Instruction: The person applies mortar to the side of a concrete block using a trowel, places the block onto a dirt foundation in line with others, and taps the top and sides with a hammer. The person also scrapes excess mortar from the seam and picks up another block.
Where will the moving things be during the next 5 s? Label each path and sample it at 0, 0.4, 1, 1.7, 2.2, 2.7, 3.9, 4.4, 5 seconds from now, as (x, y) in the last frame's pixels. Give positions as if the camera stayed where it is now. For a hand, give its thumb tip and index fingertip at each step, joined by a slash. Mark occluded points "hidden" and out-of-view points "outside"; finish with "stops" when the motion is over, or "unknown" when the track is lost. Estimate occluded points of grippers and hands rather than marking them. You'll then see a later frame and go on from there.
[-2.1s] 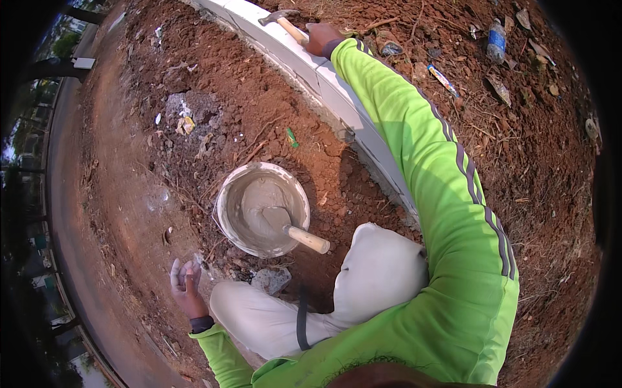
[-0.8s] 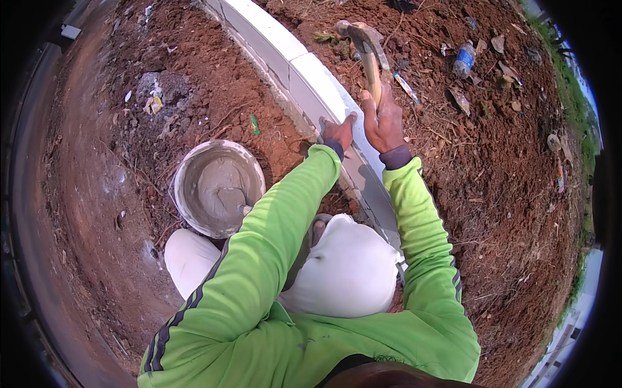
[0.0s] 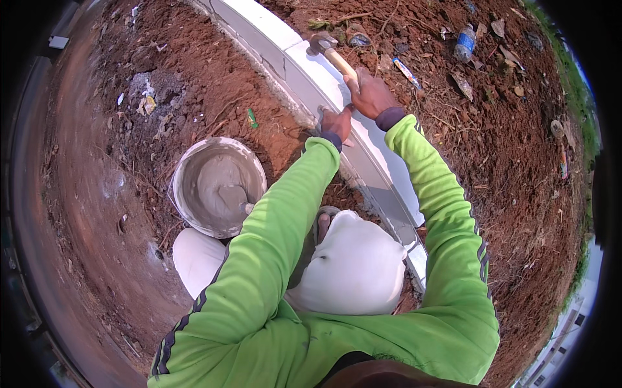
claw hammer with wooden handle: (337, 61) (331, 63) (420, 136) (422, 219) (420, 222) (424, 225) (393, 270) (407, 252) (404, 245)
left hand: (350, 107)/(322, 108) (346, 106)/(325, 109) (358, 101)/(344, 106) (350, 102)/(333, 103) (349, 103)/(335, 103) (350, 102)/(334, 106) (366, 172)/(405, 156) (370, 165)/(408, 161) (363, 165)/(408, 160)
right hand: (347, 81)/(359, 79) (343, 80)/(354, 79) (421, 164)/(423, 165) (417, 240)/(422, 238) (415, 244)/(421, 242) (415, 247)/(423, 244) (386, 275)/(380, 280) (395, 245)/(394, 244) (392, 241)/(388, 244)

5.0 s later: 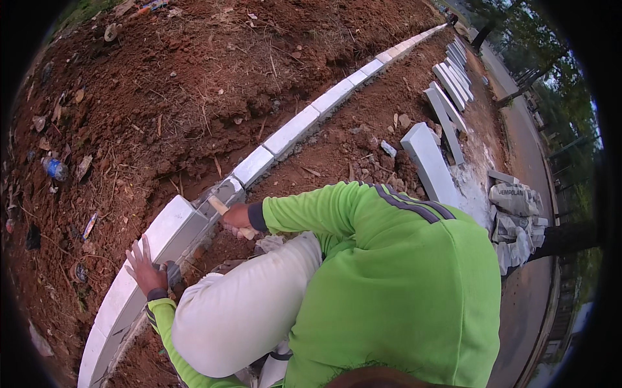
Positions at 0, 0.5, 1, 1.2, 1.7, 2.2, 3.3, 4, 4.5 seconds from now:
claw hammer with wooden handle: (222, 208) (219, 210) (220, 214) (225, 206) (215, 211) (215, 206) (219, 200) (117, 270) (102, 303)
right hand: (220, 222)/(223, 227) (216, 227)/(219, 229) (226, 229)/(228, 231) (225, 224)/(226, 226) (218, 227)/(223, 229) (223, 217)/(228, 218) (231, 211)/(238, 212) (139, 270)/(136, 262) (113, 296)/(107, 287)

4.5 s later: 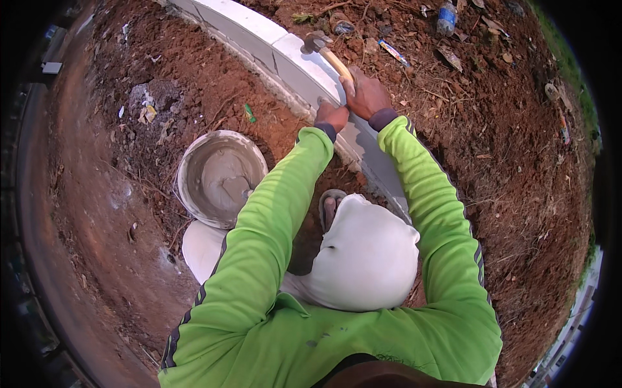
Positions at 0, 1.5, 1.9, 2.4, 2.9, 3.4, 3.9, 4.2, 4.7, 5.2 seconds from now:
claw hammer with wooden handle: (332, 59) (427, 190) (426, 198) (419, 237) (413, 224) (408, 233) (401, 154) (388, 129) (334, 67) (368, 106)
left hand: (347, 102)/(334, 96) (350, 101)/(327, 102) (353, 101)/(331, 103) (357, 101)/(331, 102) (352, 100)/(325, 100) (355, 101)/(318, 95) (237, 128)/(225, 108) (156, 188)/(148, 179) (174, 195)/(163, 188) (169, 222)/(160, 214)
right hand: (343, 80)/(349, 71) (423, 216)/(431, 208) (419, 224)/(427, 215) (406, 236)/(403, 238) (396, 231)/(396, 235) (391, 250)/(392, 248) (395, 192)/(399, 183) (397, 151)/(401, 147) (343, 78)/(351, 87) (377, 120)/(385, 115)

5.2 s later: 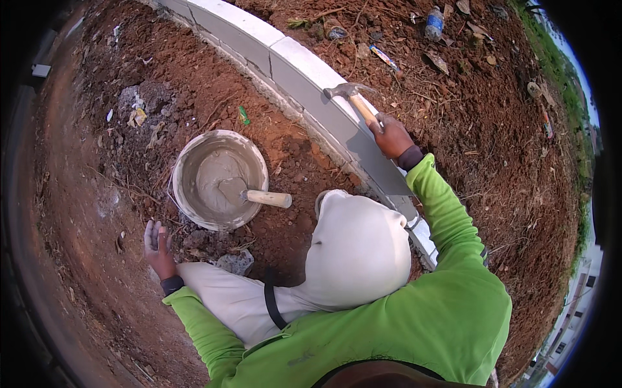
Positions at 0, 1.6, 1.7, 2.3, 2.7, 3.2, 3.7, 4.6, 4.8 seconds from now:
claw hammer with wooden handle: (361, 106) (363, 95) (365, 95) (370, 105) (379, 117) (397, 131) stops
white mortar bucket with trowel: (221, 179) (221, 179) (221, 179) (221, 179) (221, 179) (221, 179) (221, 179) (229, 168) (223, 176)
left hand: (161, 229)/(151, 221) (175, 206)/(173, 198) (174, 205)/(173, 198) (172, 209)/(170, 200) (167, 213)/(166, 206) (162, 207)/(161, 201) (148, 191)/(146, 185) (175, 181)/(189, 196) (183, 187)/(194, 203)
right hand: (369, 119)/(376, 114) (375, 112)/(382, 107) (375, 113)/(382, 106) (382, 124)/(390, 115) (391, 139)/(397, 130) (359, 185)/(368, 188) (306, 219)/(319, 204) (315, 224)/(317, 218) (347, 245)/(349, 248)

